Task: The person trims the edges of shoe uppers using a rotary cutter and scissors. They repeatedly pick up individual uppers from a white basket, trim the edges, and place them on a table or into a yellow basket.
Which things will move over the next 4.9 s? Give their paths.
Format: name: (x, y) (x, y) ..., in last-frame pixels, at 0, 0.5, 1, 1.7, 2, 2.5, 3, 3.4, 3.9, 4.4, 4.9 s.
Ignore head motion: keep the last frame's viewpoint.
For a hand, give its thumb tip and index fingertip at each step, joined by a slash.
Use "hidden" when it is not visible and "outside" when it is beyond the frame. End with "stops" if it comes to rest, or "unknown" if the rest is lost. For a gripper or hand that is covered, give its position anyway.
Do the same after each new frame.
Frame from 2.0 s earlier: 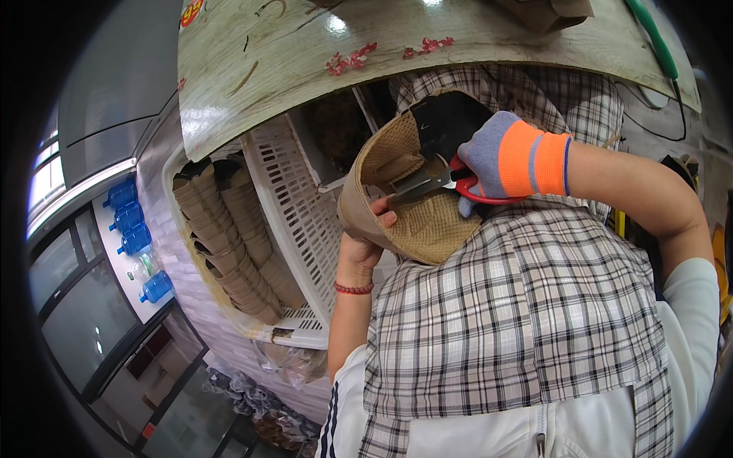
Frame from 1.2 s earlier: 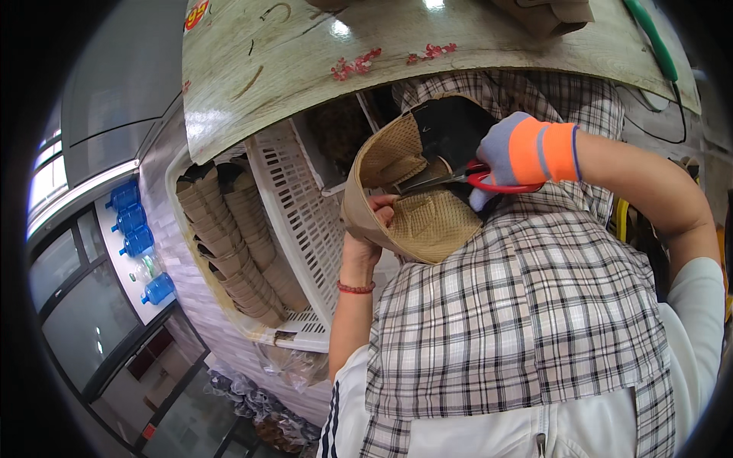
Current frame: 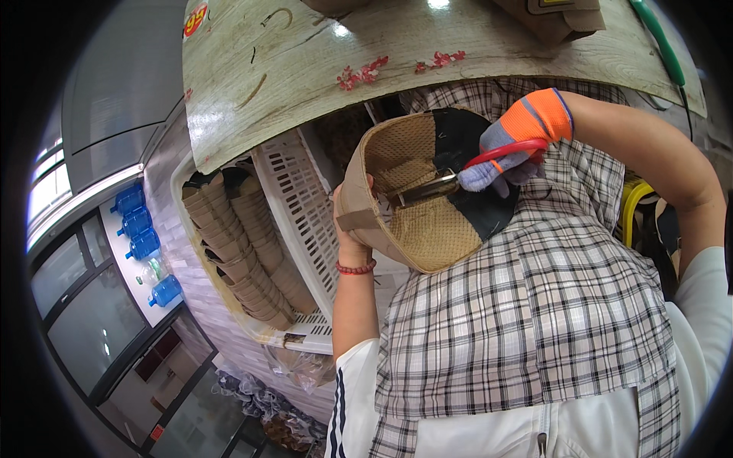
red-handled scissors: (465, 169) (458, 166) (460, 170) (450, 187) (481, 195) (498, 177) (487, 200) (457, 197) (447, 204) (446, 194) (433, 193)
tan shoe upper: (421, 189) (421, 191) (422, 191) (417, 194) (416, 191) (415, 177) (418, 175) (424, 179) (429, 178) (431, 180) (428, 184)
left hand: (350, 180)/(355, 167) (362, 179)/(357, 154) (361, 180)/(355, 156) (360, 186)/(350, 162) (350, 182)/(351, 167) (380, 169)/(374, 148) (379, 170)/(373, 150) (377, 169)/(382, 156) (386, 168)/(385, 157) (372, 180)/(377, 168) (380, 184)/(382, 164)
right hand: (466, 181)/(513, 193) (450, 178)/(504, 193) (458, 185)/(506, 205) (447, 211)/(501, 198) (482, 223)/(519, 201) (494, 177)/(516, 200) (489, 147)/(516, 190) (491, 154)/(519, 180) (494, 143)/(524, 181) (484, 166)/(516, 173) (466, 166)/(506, 183)

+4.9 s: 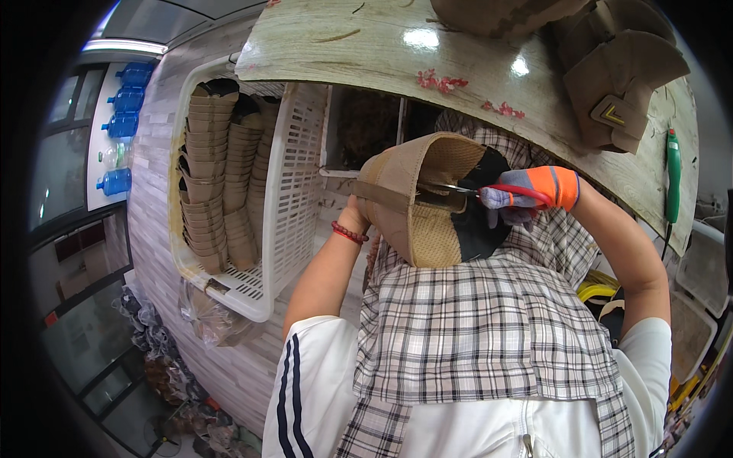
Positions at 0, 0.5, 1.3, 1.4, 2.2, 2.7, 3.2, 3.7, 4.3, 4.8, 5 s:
red-handled scissors: (484, 192) (486, 203) (563, 237) (577, 248) (673, 158) (669, 144) (666, 136) stops
tan shoe upper: (429, 199) (429, 199) (287, 57) hidden outside outside outside (317, 54) (317, 171) (344, 195) (355, 195)
stack of tan shoe uppers: (498, 16) (498, 16) (498, 16) (498, 16) outside outside outside (363, 11) (375, 100) (402, 117) (422, 114)
stack of tan shoe uppers with chevron badge: (615, 71) (615, 71) (615, 71) (615, 71) (615, 71) (615, 71) (615, 71) (615, 71) outside outside hidden
left hand: (390, 178)/(400, 162) (397, 173)/(398, 162) (197, 44)/(233, 11) unknown
right hand: (484, 196)/(499, 228) (476, 210)/(499, 232) (535, 249)/(520, 247) (547, 252)/(532, 247) (633, 157)/(643, 165) (634, 148)/(643, 155) (638, 114)/(640, 110) (603, 28)/(599, 26) outside outside outside

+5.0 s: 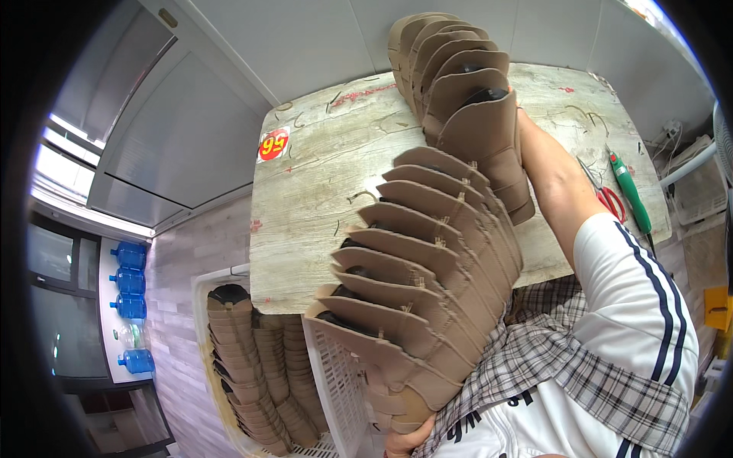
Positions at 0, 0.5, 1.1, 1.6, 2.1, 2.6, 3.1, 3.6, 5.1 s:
tan shoe upper: (401, 384) (397, 375) (347, 383) (355, 384) (356, 385) (355, 389) (329, 357) (308, 349) (330, 313)
stack of tan shoe uppers: (418, 281) (400, 281) (362, 299) (362, 304) (365, 305) (370, 299) (363, 277) (344, 265) (373, 245)
stack of tan shoe uppers with chevron badge: (460, 103) (438, 109) (470, 143) (490, 162) (494, 172) (501, 167) (521, 153) (494, 153) (498, 180)
left hand: (435, 420)/(430, 409) (423, 403)/(409, 384) (354, 407)/(331, 367) (359, 411)/(337, 378) (362, 414)/(338, 378) (370, 415)/(345, 379) (328, 388)/(315, 343) (295, 366)/(291, 322) (317, 311)/(325, 280)
right hand: (466, 79)/(471, 81) (469, 79)/(474, 83) (534, 141)/(528, 138) (556, 138)/(550, 139) (457, 245)/(455, 171) (444, 210)/(436, 166) (521, 165)/(521, 138) (539, 130)/(524, 121) (564, 123)/(552, 107)

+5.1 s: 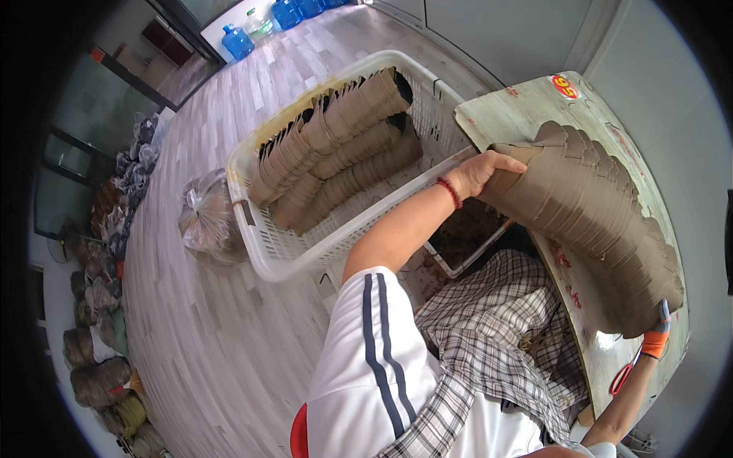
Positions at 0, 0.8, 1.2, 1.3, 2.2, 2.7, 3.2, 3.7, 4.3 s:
tan shoe upper: (510, 177) (249, 263) (271, 248) (293, 248) hidden hidden hidden hidden hidden
stack of tan shoe uppers: (552, 192) (290, 202) (302, 197) (317, 200) (367, 152) stops
stack of tan shoe uppers with chevron badge: (628, 263) (387, 130) (387, 147) (388, 160) (411, 150) stops
left hand: (518, 165)/(530, 164) (226, 265)/(236, 245) (260, 248)/(267, 244) (286, 255)/(292, 259) (386, 200)/(377, 203) (559, 391)/(558, 390) (532, 454)/outside outside outside
right hand: (656, 305)/(662, 291) (385, 109)/(384, 110) (400, 140)/(404, 141) (417, 157)/(429, 156) (511, 294)/(514, 267) (521, 443)/(526, 443) outside outside outside

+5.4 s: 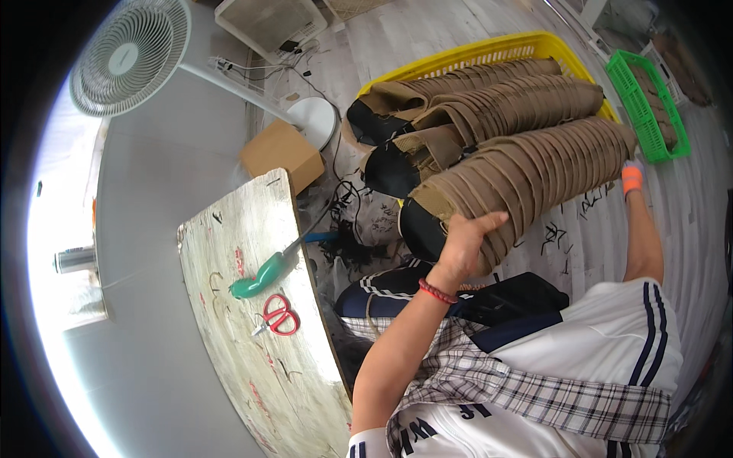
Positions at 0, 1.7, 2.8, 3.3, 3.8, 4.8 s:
green electric cutter: (261, 277) (261, 277) (261, 277) (261, 277) (263, 267) (265, 250)
long stack of tan shoe uppers: (521, 181) (290, 434) (294, 446) (278, 435) (247, 379) (260, 403)
left hand: (504, 216)/(496, 196) (308, 377)/(286, 371) outside outside (333, 426)/(321, 431) (344, 434)/(338, 437)
right hand: (623, 157)/(624, 157) outside (330, 395)/(328, 386) (266, 365)/(263, 361) (216, 282)/(211, 263) (285, 214)/(268, 205)

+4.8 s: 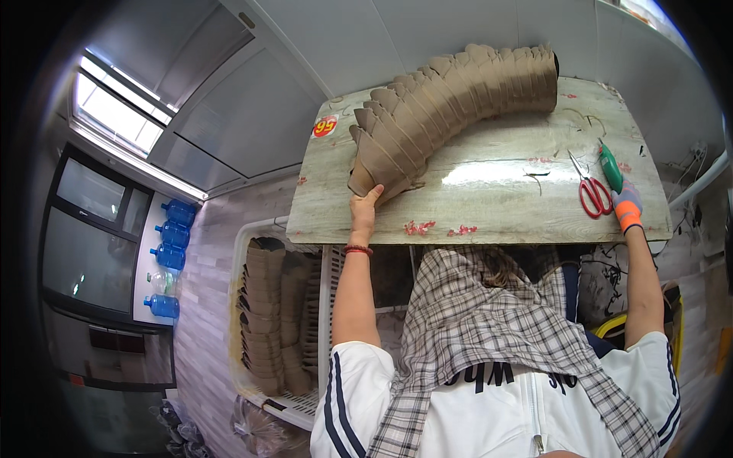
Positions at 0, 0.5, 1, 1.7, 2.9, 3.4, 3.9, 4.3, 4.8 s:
green electric cutter: (610, 169) (642, 201) (578, 221) (576, 268) (530, 243) (531, 236) (529, 224) (567, 231) (558, 246)
long stack of tan shoe uppers: (449, 101) (465, 92) stops
small bunch of tan shoe uppers: hidden (360, 189) (330, 233) (431, 226) (406, 221) (335, 204) (342, 189) (420, 206) (361, 227)
left hand: (382, 188)/(374, 179) (330, 218)/(333, 202) (284, 276)/(288, 256) (362, 247)/(375, 230) (437, 288)/(426, 270) (351, 232)/(339, 233) (319, 234)/(307, 205) (349, 215)/(363, 200) (310, 240)/(321, 217)
right hand: (615, 191)/(624, 176) (638, 201)/(639, 206) (578, 240)/(587, 222) (560, 286)/(580, 255) (524, 269)/(532, 246) (535, 255)/(543, 245) (532, 250)/(543, 223) (555, 257)/(570, 226) (551, 271)/(565, 239)

